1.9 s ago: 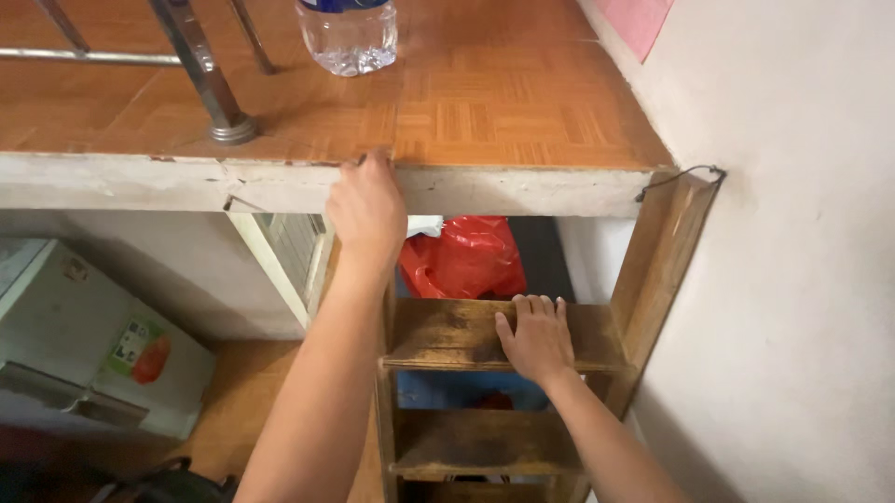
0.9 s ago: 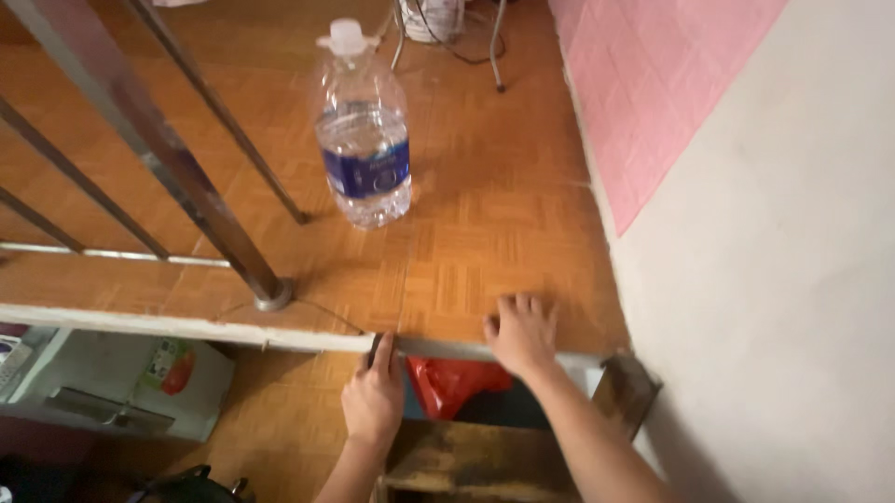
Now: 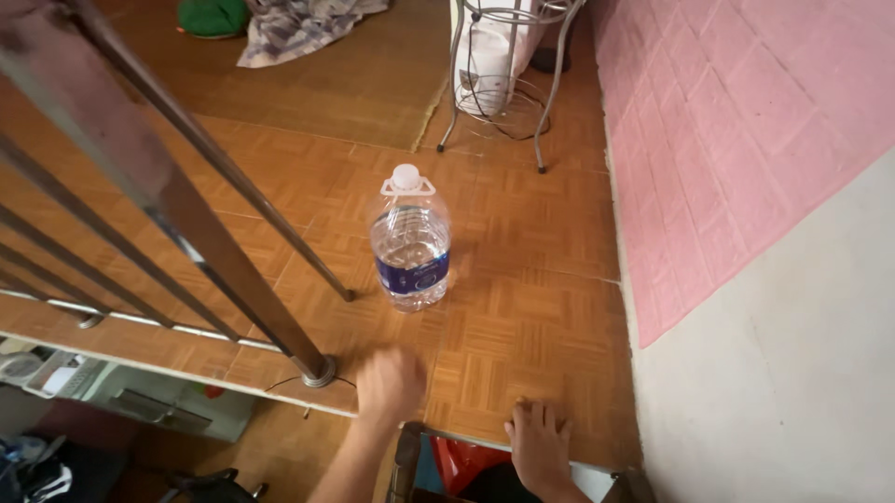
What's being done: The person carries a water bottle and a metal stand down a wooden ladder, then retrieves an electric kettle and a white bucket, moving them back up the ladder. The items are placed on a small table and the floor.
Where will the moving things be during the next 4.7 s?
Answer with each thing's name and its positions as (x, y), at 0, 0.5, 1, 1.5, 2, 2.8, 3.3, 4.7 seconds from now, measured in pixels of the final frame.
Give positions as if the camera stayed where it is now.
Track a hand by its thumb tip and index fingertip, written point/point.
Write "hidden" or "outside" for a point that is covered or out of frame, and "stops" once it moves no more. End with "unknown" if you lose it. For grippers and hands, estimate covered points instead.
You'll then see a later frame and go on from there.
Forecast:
large clear water bottle with blue label: (410, 246) (379, 334) (363, 354) (354, 377) (356, 394) (342, 409) (340, 395) (283, 412)
round metal wire stand: (503, 73) (503, 73) (503, 73) (503, 73) (503, 73) (503, 73) (503, 73) (209, 212)
left hand: (419, 366)/(412, 375) (382, 326)/(385, 324) (381, 367)/(371, 356) (368, 388)/(353, 381) (364, 398)/(354, 402) (348, 388)/(343, 400) (338, 394)/(339, 414) (266, 415)/(289, 429)
right hand: (509, 427)/(520, 405) outside/(487, 484) (520, 450)/(523, 447) (506, 392)/(510, 389) (502, 408)/(507, 406) (438, 331)/(445, 333) (415, 301)/(421, 291) (345, 308)/(346, 310)

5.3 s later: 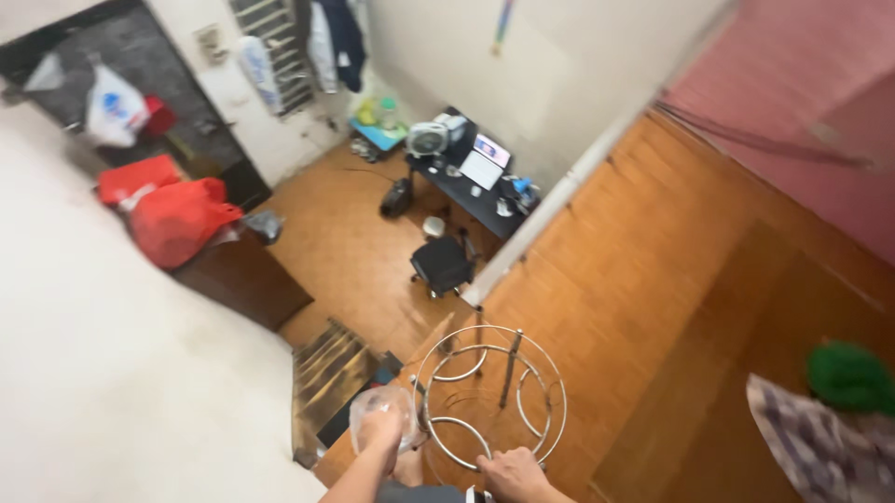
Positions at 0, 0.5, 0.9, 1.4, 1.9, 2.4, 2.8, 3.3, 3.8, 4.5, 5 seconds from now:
large clear water bottle with blue label: (383, 415) (319, 401) (284, 358) (203, 292) (124, 213) (147, 184) (138, 168) (121, 154) (118, 149) (105, 118) (106, 118)
round metal wire stand: (489, 398) (410, 319) (383, 234) (328, 178) (252, 124) (238, 88) (210, 74) (214, 56) (220, 69) (223, 74) (238, 82)
left hand: (394, 405)/(391, 417) (313, 385)/(320, 398) (266, 341)/(271, 356) (153, 274)/(171, 293) (74, 187)/(95, 204) (108, 156)/(121, 175) (110, 146)/(127, 163) (105, 138)/(116, 148) (96, 127)/(105, 136) (85, 96)/(89, 108) (85, 85)/(92, 100)
right hand: (488, 476)/(490, 469) (440, 388)/(441, 382) (405, 301)/(410, 294) (353, 244)/(362, 244) (296, 196)/(301, 195) (277, 161)/(285, 163) (258, 153)/(263, 150) (258, 131)/(267, 134) (262, 137)/(269, 138) (264, 138)/(270, 138) (271, 144)/(278, 147)

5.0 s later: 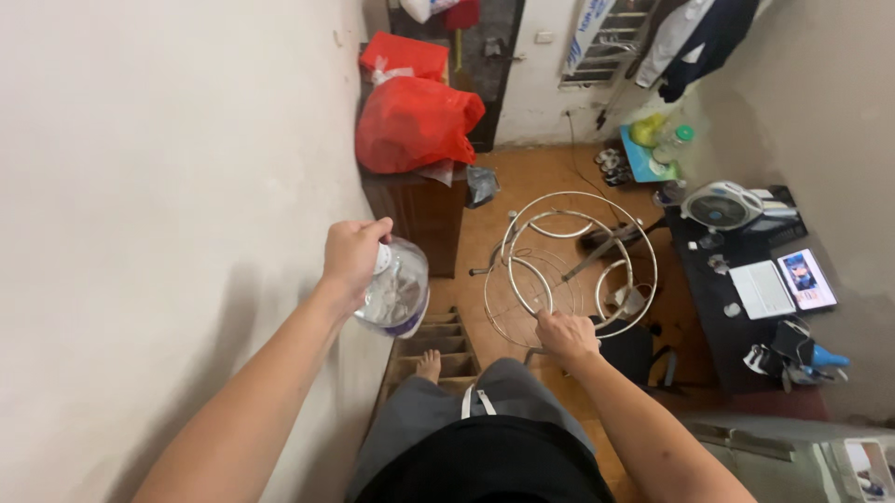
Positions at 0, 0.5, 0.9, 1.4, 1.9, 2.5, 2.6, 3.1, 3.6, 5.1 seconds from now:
large clear water bottle with blue label: (393, 286) (391, 273) (384, 264) (395, 259) (416, 237) (415, 243) (416, 245) (383, 241) (391, 236) (472, 190)
round metal wire stand: (573, 271) (558, 245) (548, 262) (551, 268) (550, 264) (553, 259) (552, 254) (548, 253) (541, 249) (562, 239)
left hand: (388, 224)/(386, 249) (380, 235)/(382, 250) (378, 214)/(379, 230) (401, 203)/(400, 220) (409, 198)/(404, 211) (416, 211)/(412, 220) (416, 216)/(414, 224) (388, 208)/(383, 218) (409, 203)/(399, 217) (493, 171)/(489, 176)
right hand: (544, 324)/(548, 325) (534, 301)/(536, 297) (519, 316)/(523, 312) (520, 318)/(522, 314) (516, 312)/(520, 314) (511, 299)/(515, 297) (510, 292)/(513, 290) (508, 289)/(511, 292) (506, 289)/(511, 291) (522, 261)/(527, 262)

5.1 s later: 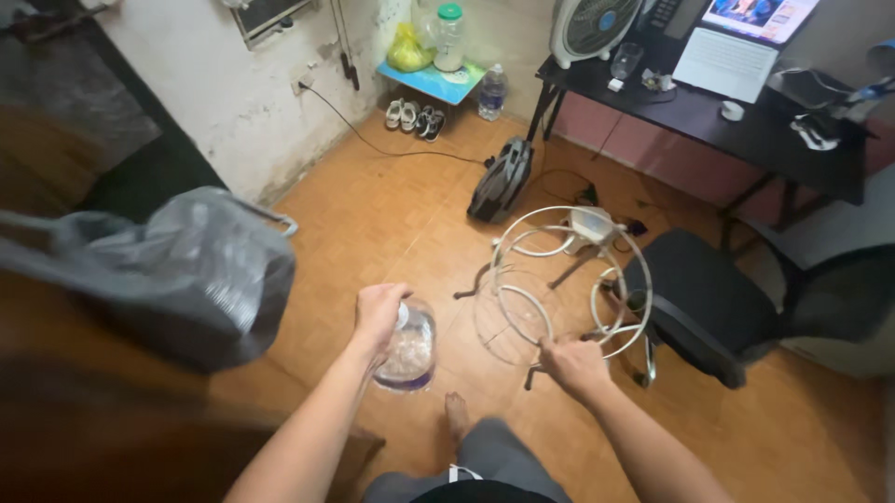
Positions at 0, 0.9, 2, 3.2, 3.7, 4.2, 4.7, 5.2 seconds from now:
large clear water bottle with blue label: (404, 344) (398, 130) (448, 34) (483, 48) (489, 58) (481, 62) stops
round metal wire stand: (562, 286) (475, 124) (513, 46) (538, 71) (540, 70) (543, 44) (532, 18) (532, 18)
left hand: (406, 288)/(407, 301) (390, 126)/(392, 141) (450, 62)/(447, 70) (486, 80)/(481, 86) (486, 94)/(483, 96) (482, 104)/(484, 106) (487, 64)/(496, 81) (509, 23)/(518, 42)
right hand: (545, 359)/(551, 353) (476, 184)/(476, 182) (500, 98)/(502, 101) (513, 114)/(518, 112) (511, 111)/(518, 109) (509, 91)/(520, 83) (491, 64)/(492, 73) (520, 26)/(514, 31)

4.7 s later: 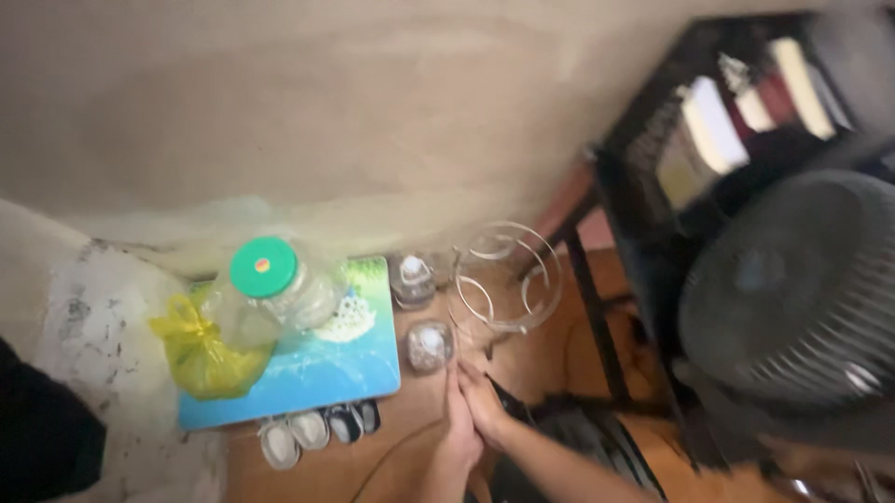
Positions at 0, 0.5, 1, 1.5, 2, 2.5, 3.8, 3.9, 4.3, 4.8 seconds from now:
left hand: (450, 373)/(471, 368) (488, 354)/(501, 343) (615, 455)/(666, 490) outside outside unknown
right hand: (459, 373)/(455, 362) (514, 351)/(487, 333) outside/(619, 481) outside unknown

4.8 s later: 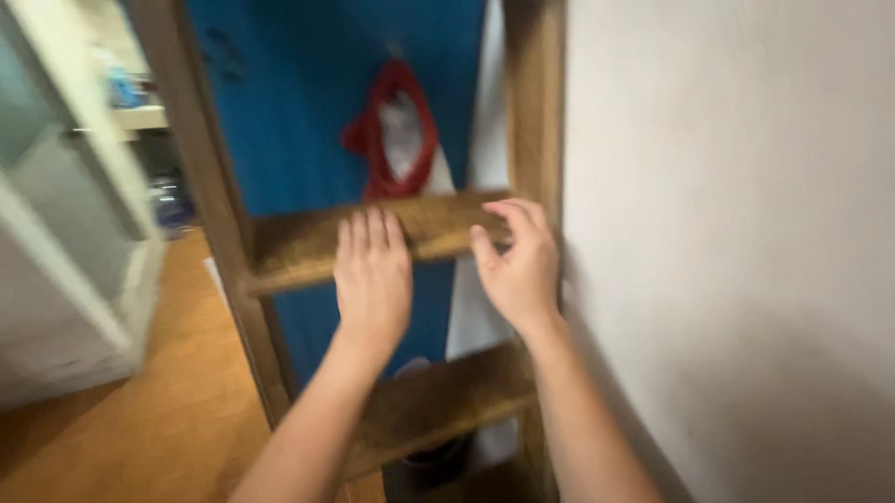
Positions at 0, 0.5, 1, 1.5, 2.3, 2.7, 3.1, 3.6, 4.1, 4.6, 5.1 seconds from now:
left hand: (390, 250)/(383, 204) (341, 318)/(326, 279) (339, 325)/(322, 289) (394, 310)/(373, 317) (368, 100)/(299, 69) (356, 71)/(303, 67) (388, 100)/(340, 90) (384, 165)/(333, 151) (421, 287)/(371, 272) (418, 280)/(401, 303) (290, 263)/(262, 240)
right hand: (477, 225)/(489, 203) (343, 97)/(347, 77) (289, 92)/(304, 88) (345, 174)/(364, 150) (386, 269)/(396, 241) (402, 257)/(412, 231) (430, 283)/(438, 260) (418, 123)/(422, 133) (418, 270)/(426, 277) (431, 331)/(434, 335) (425, 350)/(438, 352)

